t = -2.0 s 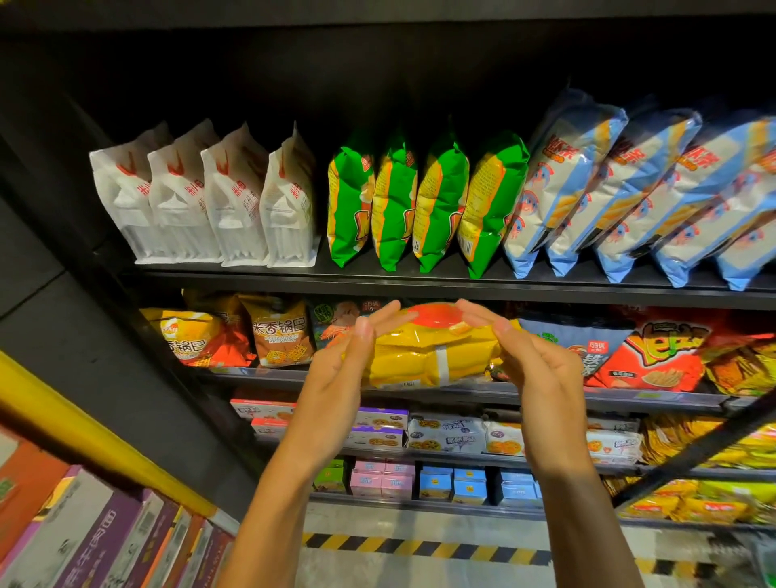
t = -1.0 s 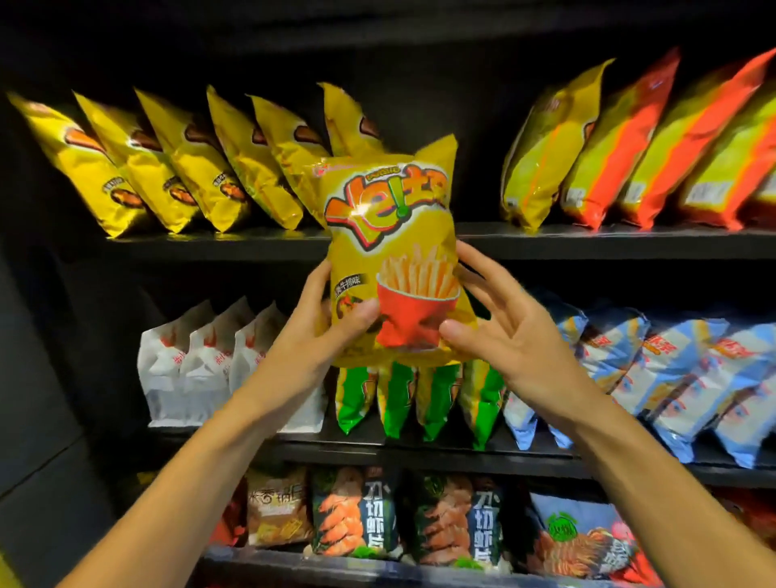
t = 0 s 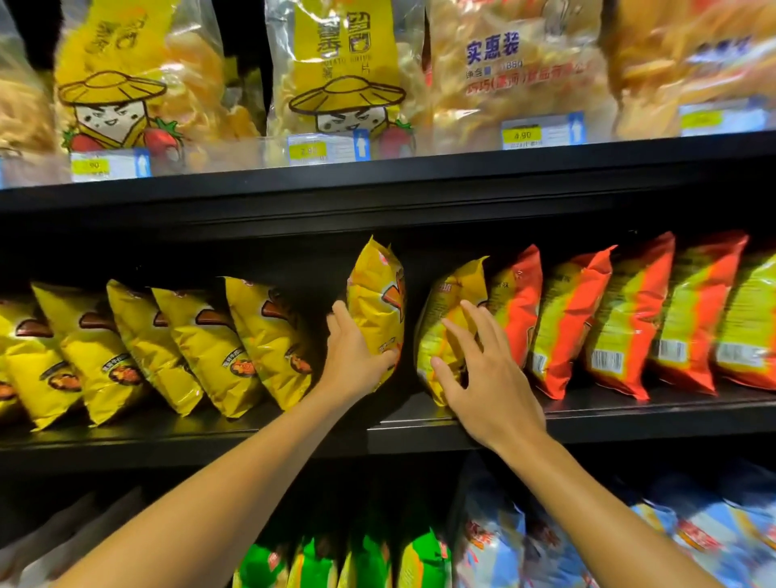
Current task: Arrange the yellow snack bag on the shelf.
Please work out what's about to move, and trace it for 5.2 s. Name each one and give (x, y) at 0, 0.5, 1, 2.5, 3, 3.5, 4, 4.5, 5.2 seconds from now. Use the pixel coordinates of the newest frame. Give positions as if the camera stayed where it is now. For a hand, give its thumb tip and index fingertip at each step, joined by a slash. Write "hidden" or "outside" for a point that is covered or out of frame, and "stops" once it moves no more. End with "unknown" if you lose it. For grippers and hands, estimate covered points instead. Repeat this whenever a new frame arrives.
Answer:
yellow potato snack bag: (376, 303) (397, 324) (396, 325) (392, 309) stops
yellow potato snack bag: (270, 339) (270, 339) (270, 339) (272, 312) (281, 513) outside outside outside outside
left hand: (398, 354)/(347, 304) (404, 374)/(362, 326) (412, 379)/(357, 316) (206, 401)/(215, 354) outside/(236, 547) outside outside outside outside
right hand: (433, 356)/(445, 314) (432, 357)/(440, 317) (436, 357)/(443, 321) (276, 369)/(298, 302) outside/(342, 568) outside outside outside outside

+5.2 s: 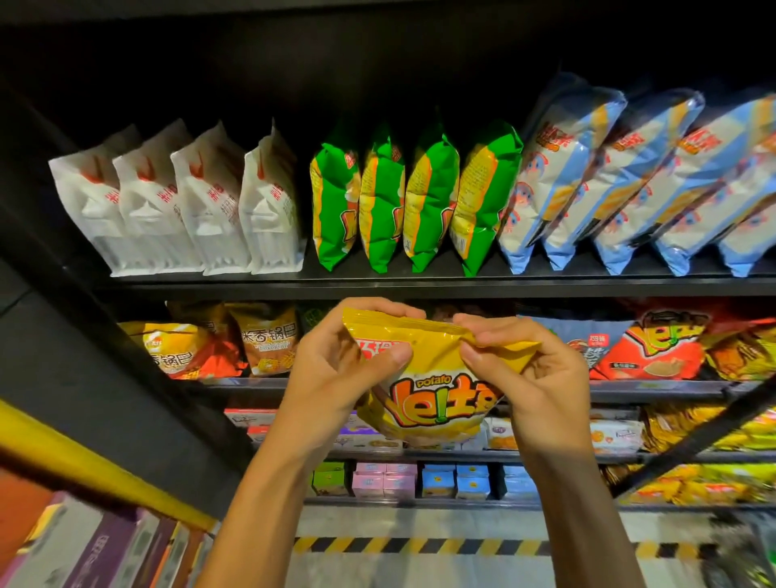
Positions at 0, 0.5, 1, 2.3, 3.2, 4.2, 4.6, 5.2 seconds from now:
yellow potato snack bag: (434, 378) (439, 384) (437, 391) (442, 347) (388, 318) (366, 315) (404, 289) (397, 330)
left hand: (402, 349)/(400, 312) (402, 358)/(404, 353) (390, 325)/(399, 320) (445, 431)/(414, 340) (365, 303)/(364, 290) (319, 298)/(340, 279) (340, 285)/(325, 243) (393, 379)/(382, 297)
right hand: (468, 351)/(476, 337) (473, 355)/(474, 313) (508, 325)/(478, 352) (475, 336)/(489, 294) (463, 349)/(485, 282) (428, 388)/(433, 322) (463, 339)/(451, 294) (508, 315)/(461, 280)

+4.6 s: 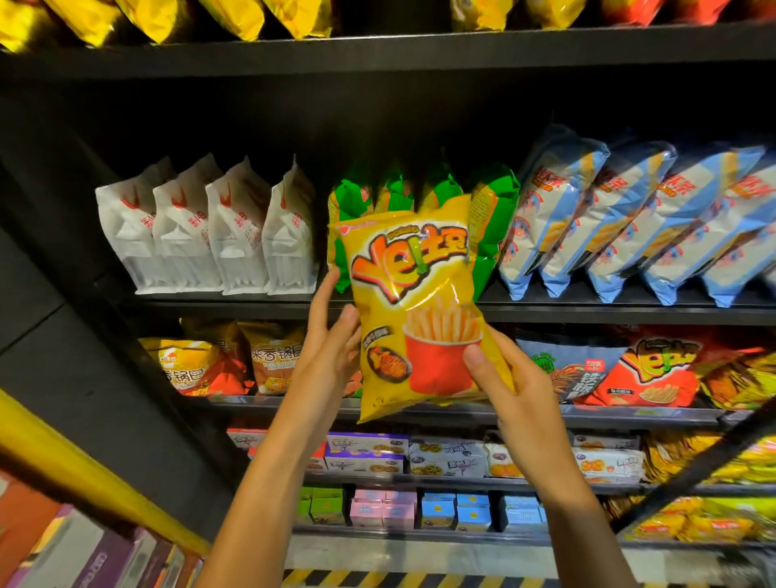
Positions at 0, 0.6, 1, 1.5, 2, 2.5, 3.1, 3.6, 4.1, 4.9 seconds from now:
yellow potato snack bag: (416, 309) (408, 345) (432, 349) (428, 345) (426, 343) (414, 308) (374, 183) outside outside outside
left hand: (360, 304)/(345, 267) (404, 390)/(395, 316) (421, 381)/(408, 307) (401, 327)/(419, 305) (369, 306)/(408, 325) (365, 322)/(393, 274) (378, 266)/(366, 171) (349, 36)/outside outside outside
right hand: (468, 354)/(457, 315) (508, 331)/(466, 302) (469, 342)/(470, 316) (466, 321)/(466, 303) (486, 299)/(468, 310) (479, 305)/(454, 274) (443, 235)/(436, 177) (429, 58)/outside outside outside

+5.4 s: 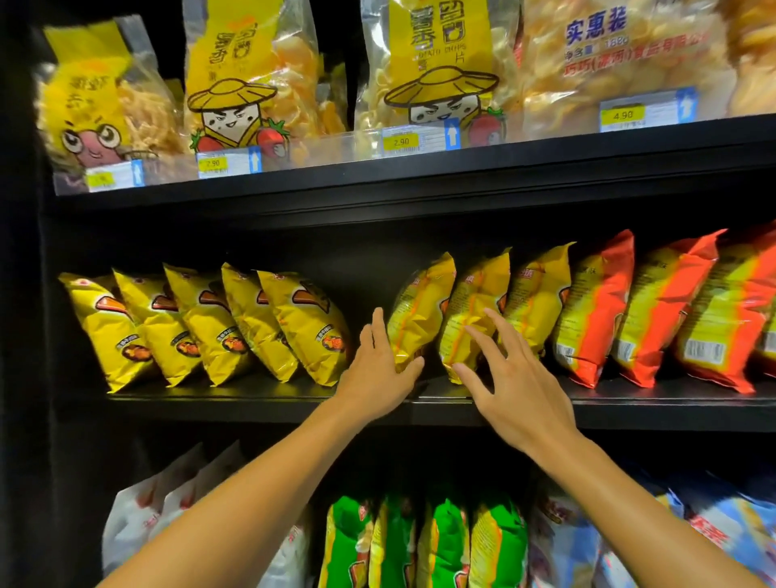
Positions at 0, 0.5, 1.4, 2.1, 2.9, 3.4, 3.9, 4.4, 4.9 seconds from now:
yellow potato snack bag: (420, 310) (389, 373) stops
yellow potato snack bag: (307, 325) (307, 325) (318, 314) (332, 585) outside outside outside outside outside
left hand: (421, 356)/(375, 303) (259, 374)/(268, 341) (253, 372)/(266, 346) outside outside outside outside outside outside
right hand: (456, 363)/(467, 320) (305, 358)/(323, 304) (317, 378)/(354, 301) outside outside outside outside outside outside

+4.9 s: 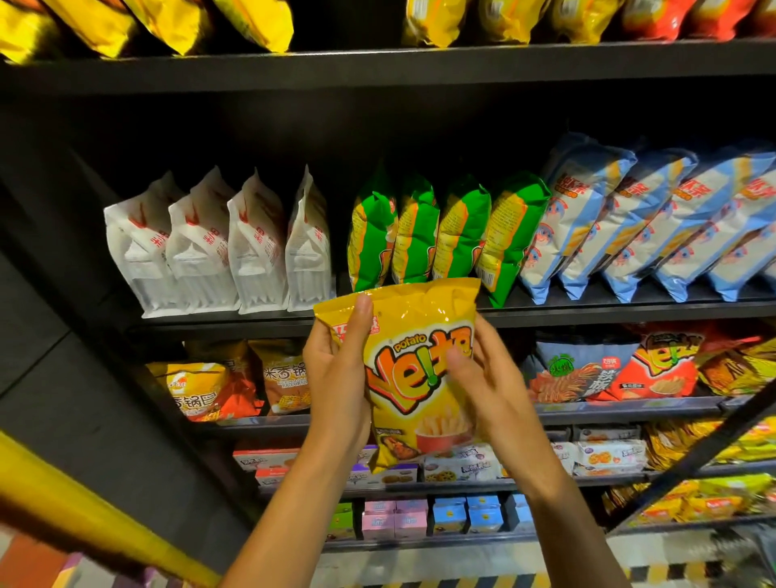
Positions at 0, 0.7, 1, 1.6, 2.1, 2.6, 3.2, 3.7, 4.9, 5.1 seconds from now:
yellow potato snack bag: (410, 370) (428, 344) (423, 358) (403, 349) (371, 326) (373, 324) (451, 332) (439, 360) (420, 352) (424, 354)
left hand: (369, 303)/(372, 299) (436, 405)/(413, 330) (441, 425)/(410, 330) (406, 400)/(386, 339) (343, 316)/(358, 300) (340, 314)/(360, 298) (395, 396)/(403, 312) (412, 408)/(409, 325) (387, 378)/(391, 333) (377, 374)/(387, 317)
right hand: (441, 348)/(443, 309) (464, 319)/(481, 294) (445, 318)/(459, 290) (442, 351)/(426, 333) (428, 385)/(437, 317) (431, 394)/(436, 324) (496, 327)/(469, 327) (534, 315)/(489, 303) (463, 369)/(452, 311) (463, 365)/(454, 311)

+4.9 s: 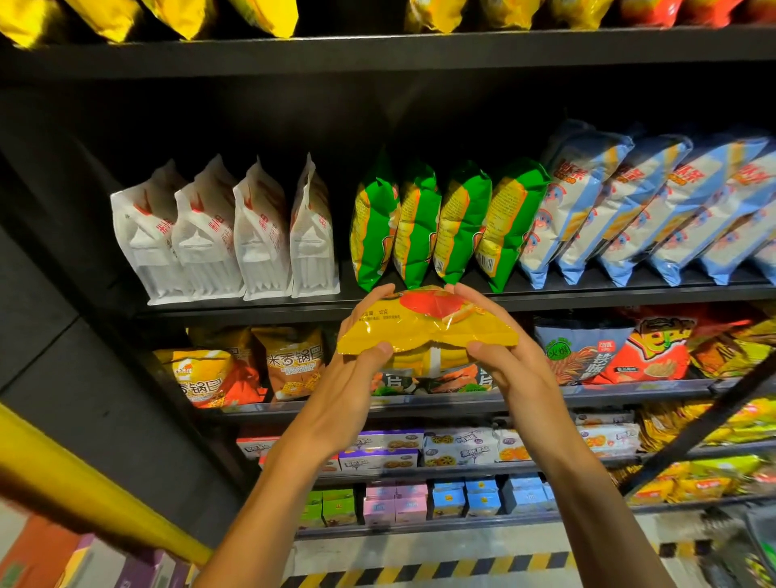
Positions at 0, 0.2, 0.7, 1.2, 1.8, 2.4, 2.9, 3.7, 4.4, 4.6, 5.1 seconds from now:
yellow potato snack bag: (427, 330) (431, 331) (436, 329) (452, 233) hidden outside outside outside outside stops
yellow potato snack bag: (264, 16) (264, 16) (264, 16) (264, 16) (264, 16) (264, 16) (264, 16) (264, 16) outside outside outside
left hand: (396, 353)/(397, 313) (386, 350)/(394, 297) (364, 304)/(405, 292) (410, 289)/(407, 222) (359, 58)/outside outside outside outside outside outside outside
right hand: (468, 344)/(457, 290) (468, 340)/(459, 290) (481, 315)/(457, 295) (466, 271)/(462, 215) (426, 87)/outside outside outside outside outside outside outside

